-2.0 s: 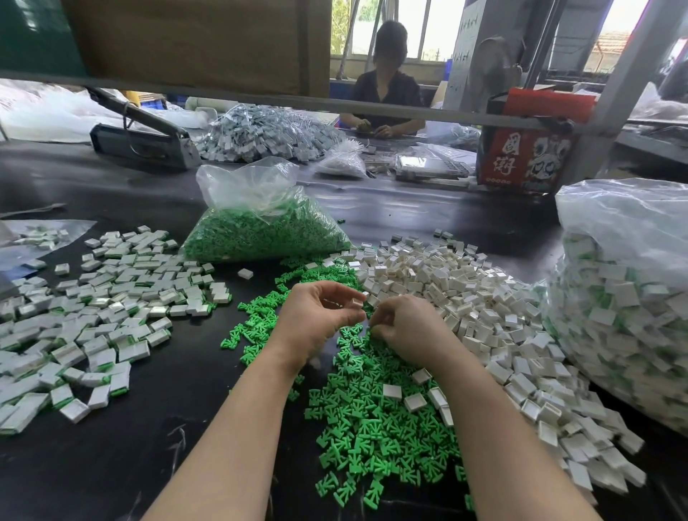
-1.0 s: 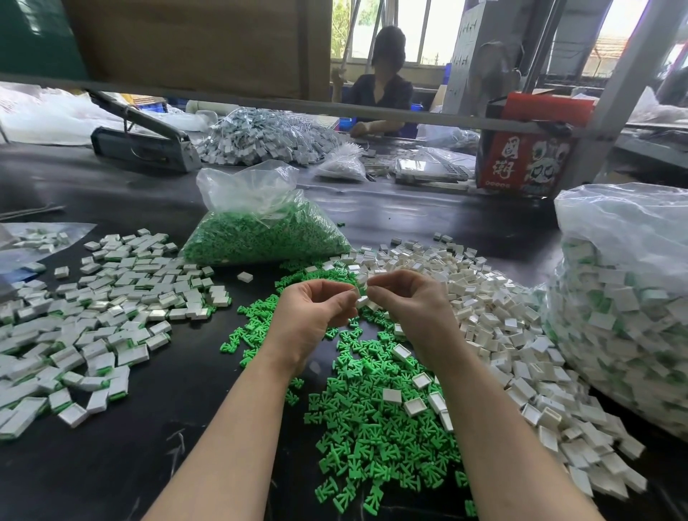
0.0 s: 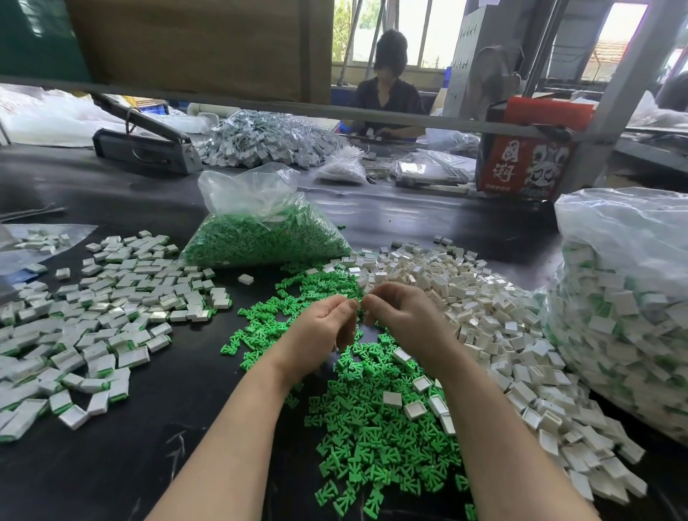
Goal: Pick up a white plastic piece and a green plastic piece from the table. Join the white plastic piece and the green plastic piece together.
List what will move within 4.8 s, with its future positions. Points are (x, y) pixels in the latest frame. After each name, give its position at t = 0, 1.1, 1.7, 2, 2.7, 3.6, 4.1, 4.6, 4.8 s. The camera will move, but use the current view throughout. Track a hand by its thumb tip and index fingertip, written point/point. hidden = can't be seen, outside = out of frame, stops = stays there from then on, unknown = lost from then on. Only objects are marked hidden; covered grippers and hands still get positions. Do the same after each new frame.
left hand: (352, 302)/(357, 325) (369, 306)/(381, 333) (364, 309)/(365, 331) (364, 312)/(370, 331) (365, 316)/(374, 328) (366, 310)/(377, 326) (363, 312)/(379, 324) (367, 320)/(378, 329) (368, 317)/(381, 327)
right hand: (362, 299)/(359, 311) (367, 294)/(366, 320) (369, 305)/(370, 328) (365, 306)/(369, 338) (365, 307)/(368, 342) (373, 294)/(370, 316) (362, 302)/(358, 328) (365, 312)/(374, 346) (363, 308)/(365, 341)

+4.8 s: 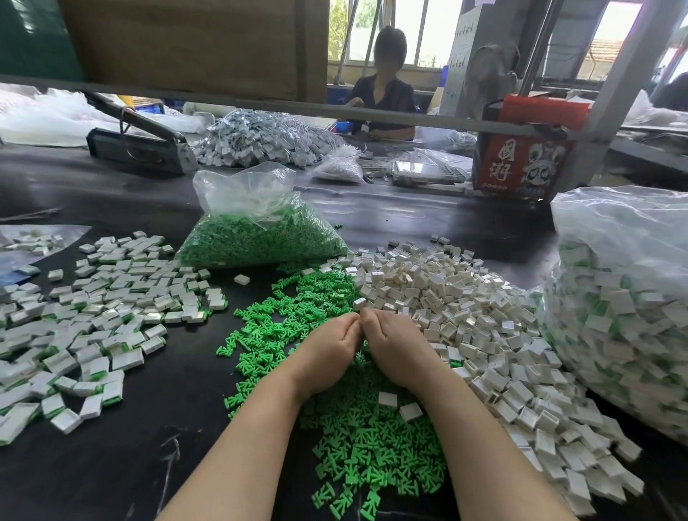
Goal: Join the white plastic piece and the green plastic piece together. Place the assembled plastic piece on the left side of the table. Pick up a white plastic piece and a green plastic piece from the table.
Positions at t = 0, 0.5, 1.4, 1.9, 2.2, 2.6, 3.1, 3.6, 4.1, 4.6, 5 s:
small white plastic housing: hidden hidden (358, 300) (360, 303) (361, 305) (362, 307) (307, 311) (258, 315) (212, 318) stops
small green plastic clip: hidden hidden (360, 300) (362, 302) (363, 303) (365, 305) (310, 311) (259, 317) (213, 323) stops
left hand: (365, 317)/(378, 327) (368, 299)/(378, 298) (359, 304)/(365, 317) (367, 307)/(379, 317) (370, 304)/(380, 316) (363, 307)/(378, 308) (255, 305)/(252, 304) (284, 283)/(282, 294) (342, 320)/(346, 316) (348, 327)/(353, 321) (356, 330)/(352, 321)
right hand: (360, 308)/(362, 342) (373, 280)/(352, 327) (357, 292)/(343, 324) (356, 296)/(345, 329) (355, 298)/(347, 327) (372, 280)/(336, 320) (379, 290)/(373, 313) (382, 320)/(366, 314) (379, 314)/(379, 312) (375, 311)/(375, 311) (377, 306)/(372, 302)

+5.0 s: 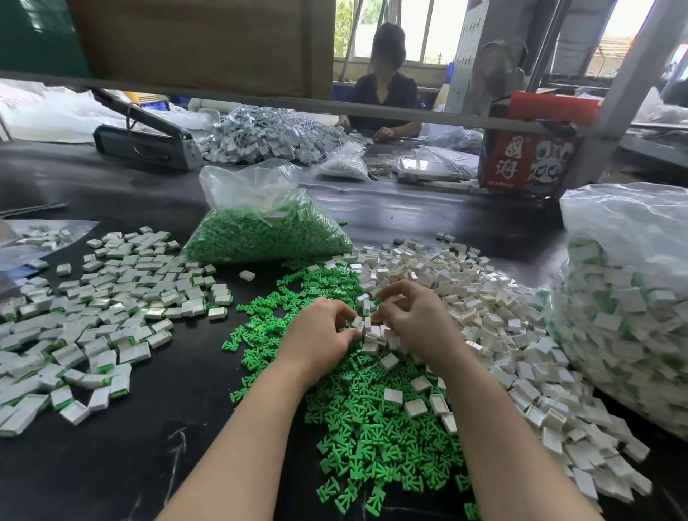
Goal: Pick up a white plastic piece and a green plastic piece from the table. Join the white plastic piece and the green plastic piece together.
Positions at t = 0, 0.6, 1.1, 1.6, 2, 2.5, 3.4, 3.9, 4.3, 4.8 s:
small white plastic housing: (357, 323) (358, 291) (363, 290) (363, 290) (362, 289) (359, 290) (364, 303) (359, 302) stops
small green plastic clip: hidden (378, 282) (374, 285) (371, 285) (375, 284) (366, 289) (370, 301) (364, 299) (366, 298) (362, 304)
left hand: (361, 326)/(356, 317) (366, 289)/(363, 288) (367, 291)/(362, 291) (366, 295)/(362, 293) (363, 292)/(359, 292) (356, 290)/(358, 285) (363, 304)/(365, 299) (357, 302)/(360, 304) (359, 300)/(361, 308) (353, 299)/(359, 323)
right hand: (382, 303)/(377, 298) (383, 290)/(378, 279) (378, 284)/(378, 279) (370, 292)/(372, 283) (376, 290)/(377, 276) (373, 291)/(369, 286) (372, 307)/(370, 299) (367, 298)/(364, 306) (368, 295)/(369, 304) (363, 296)/(364, 318)

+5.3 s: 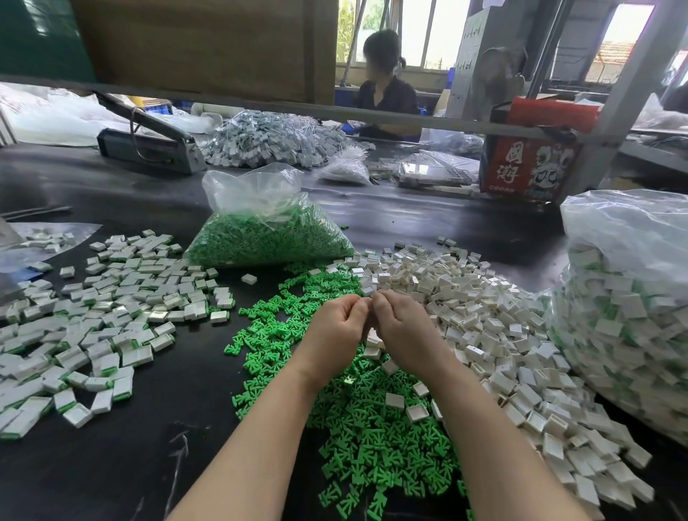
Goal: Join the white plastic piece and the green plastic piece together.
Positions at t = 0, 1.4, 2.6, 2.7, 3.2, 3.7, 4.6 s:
right hand: (373, 293)/(370, 322) (369, 307)/(371, 333) (370, 302)/(364, 327) (371, 302)/(365, 326) (378, 301)/(368, 334) (368, 312)/(368, 332) (378, 316)/(377, 336)

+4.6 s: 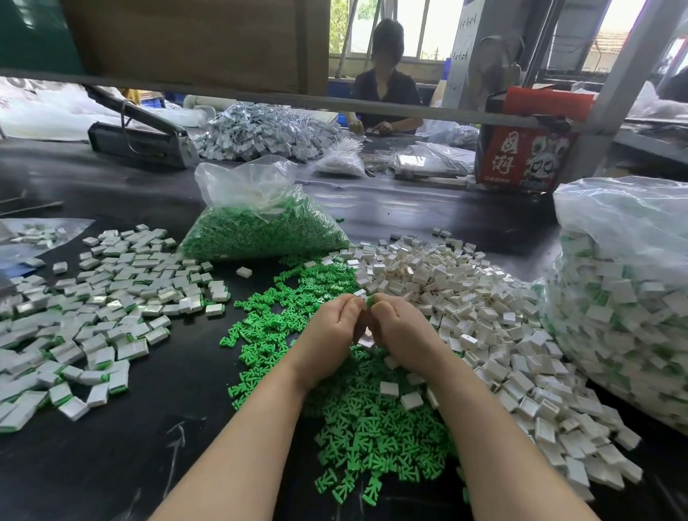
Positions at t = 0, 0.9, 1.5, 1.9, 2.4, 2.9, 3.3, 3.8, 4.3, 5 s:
small green plastic clip: (371, 301) (366, 289) (403, 286) (371, 292) hidden hidden hidden hidden hidden hidden
left hand: (361, 299)/(366, 322) (357, 294)/(371, 309) (356, 294)/(365, 316) (366, 294)/(379, 310) (356, 296)/(372, 311) (363, 304)/(368, 322) (363, 307)/(370, 326) (356, 300)/(371, 312) (359, 302)/(358, 325) (360, 306)/(371, 318)
right hand: (373, 306)/(372, 326) (372, 283)/(362, 307) (411, 285)/(396, 296) (378, 282)/(365, 303) (370, 288)/(359, 316) (366, 296)/(361, 312) (366, 300)/(365, 321) (361, 298)/(356, 320) (362, 301)/(367, 327) (364, 298)/(364, 330)

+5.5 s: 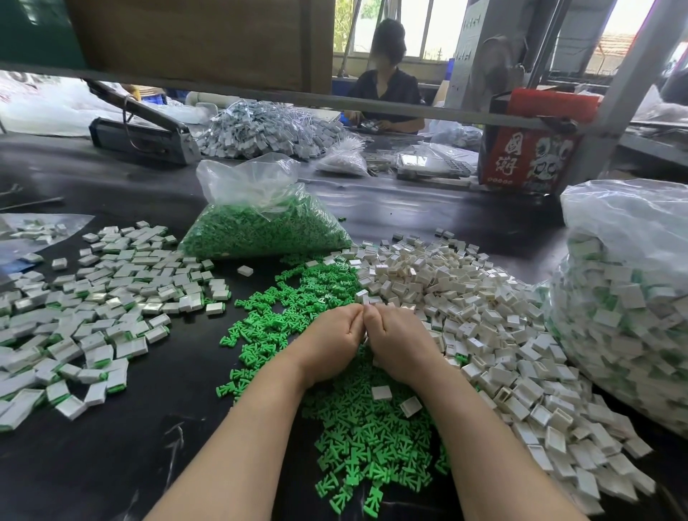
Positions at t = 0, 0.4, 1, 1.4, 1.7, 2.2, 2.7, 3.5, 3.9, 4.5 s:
small green plastic clip: hidden hidden (366, 299) (381, 283) (379, 285) (368, 294) (365, 293) (364, 293) hidden hidden
left hand: (367, 310)/(378, 318) (367, 310)/(377, 324) (355, 296)/(360, 318) (357, 296)/(366, 319) (358, 295)/(368, 319) (354, 295)/(366, 320) (357, 295)/(367, 320) (357, 298)/(367, 320) (360, 303)/(371, 320) (365, 301)/(373, 322)
right hand: (364, 304)/(366, 335) (366, 305)/(365, 334) (379, 289)/(366, 302) (379, 289)/(365, 282) (378, 296)/(368, 277) (374, 293)/(372, 287) (372, 292)/(370, 290) (368, 295)/(368, 288) (366, 296)/(360, 320) (366, 293)/(360, 316)

